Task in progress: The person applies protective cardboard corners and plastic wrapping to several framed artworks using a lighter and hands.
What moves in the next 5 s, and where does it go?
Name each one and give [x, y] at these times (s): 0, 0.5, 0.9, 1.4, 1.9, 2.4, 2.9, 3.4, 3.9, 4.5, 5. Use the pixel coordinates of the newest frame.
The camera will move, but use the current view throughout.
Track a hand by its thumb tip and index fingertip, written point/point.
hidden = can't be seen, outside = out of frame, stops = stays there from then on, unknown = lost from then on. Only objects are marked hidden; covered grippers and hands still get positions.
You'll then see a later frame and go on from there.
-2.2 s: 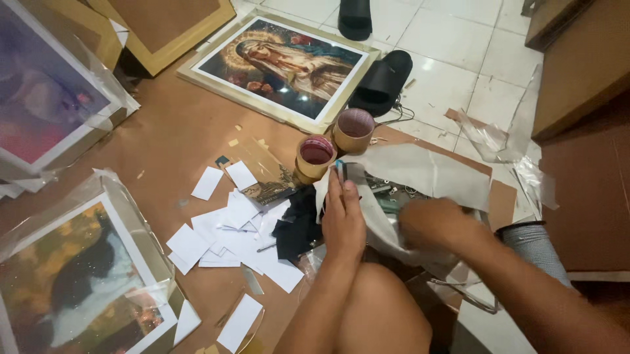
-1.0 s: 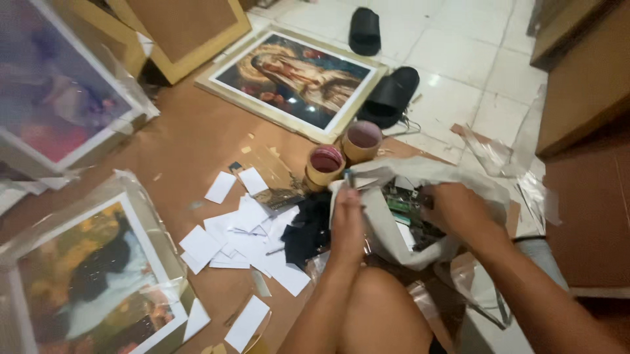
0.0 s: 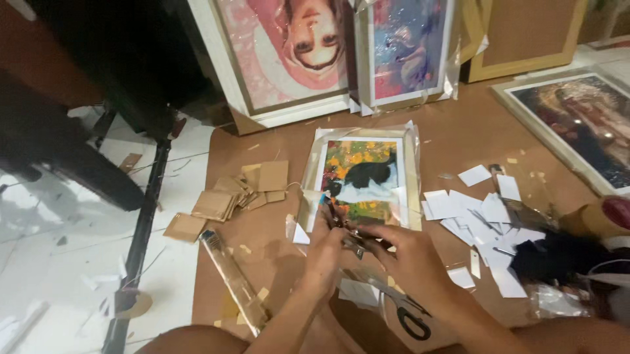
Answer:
metal stapler with blue tip: [341, 222] [343, 225] [340, 222] [336, 220] [346, 226] [352, 233] [352, 241] [360, 247] [367, 254] [371, 255] [365, 236]
left hand: [343, 232]/[343, 210] [353, 235]/[351, 211] [354, 235]/[351, 217] [349, 229]/[341, 209] [367, 231]/[363, 218] [371, 232]/[366, 227] [380, 247]/[378, 239] [383, 251]/[381, 242] [384, 256]/[385, 250] [383, 253]/[382, 248] [380, 242]/[374, 222]
right hand: [366, 246]/[358, 227] [372, 245]/[362, 230] [372, 243]/[364, 233] [381, 244]/[370, 233] [392, 240]/[387, 225] [398, 237]/[393, 224] [392, 244]/[388, 233] [392, 236]/[384, 241] [391, 247]/[385, 245] [387, 246]/[381, 240] [381, 240]/[372, 237]

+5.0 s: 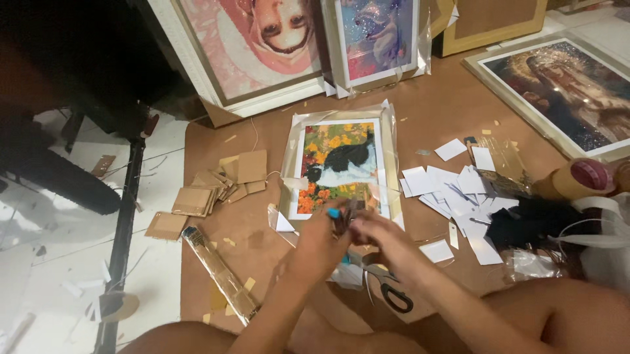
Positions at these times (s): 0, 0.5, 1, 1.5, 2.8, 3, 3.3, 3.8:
metal stapler with blue tip: [341, 218] [409, 220] [407, 206] [405, 191] [417, 191] [459, 152] [437, 92] [439, 124]
framed black-and-white cat picture: [340, 167] [340, 167] [338, 177] [320, 135] [315, 144] [325, 151] [321, 155] [314, 176]
left hand: [354, 223]/[348, 204] [296, 183]/[272, 188] [285, 195]/[292, 220] [266, 209]/[256, 188] [379, 20]/[365, 45] [340, 95]/[367, 61] [355, 114]/[377, 71] [398, 115]/[410, 99]
right hand: [355, 221]/[349, 219] [391, 200]/[405, 203] [399, 212]/[405, 217] [389, 200]/[387, 198] [392, 192]/[396, 184] [438, 136]/[437, 131] [386, 100]/[401, 104] [395, 131]/[414, 126]

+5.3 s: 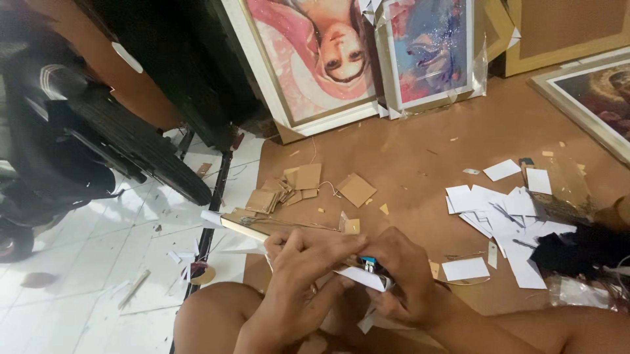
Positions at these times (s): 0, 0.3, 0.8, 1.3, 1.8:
metal stapler with blue tip: [372, 267] [374, 261] [451, 223] [450, 228] [449, 234]
framed black-and-white cat picture: [290, 254] [293, 250] [350, 183] [376, 179] [438, 162]
left hand: [352, 275]/[365, 241] [354, 265]/[360, 241] [376, 158]/[381, 124] [320, 198]/[324, 214] [396, 184]/[413, 191]
right hand: [380, 289]/[353, 255] [376, 273]/[360, 253] [451, 244]/[448, 217] [435, 229]/[435, 224] [544, 175]/[504, 170]

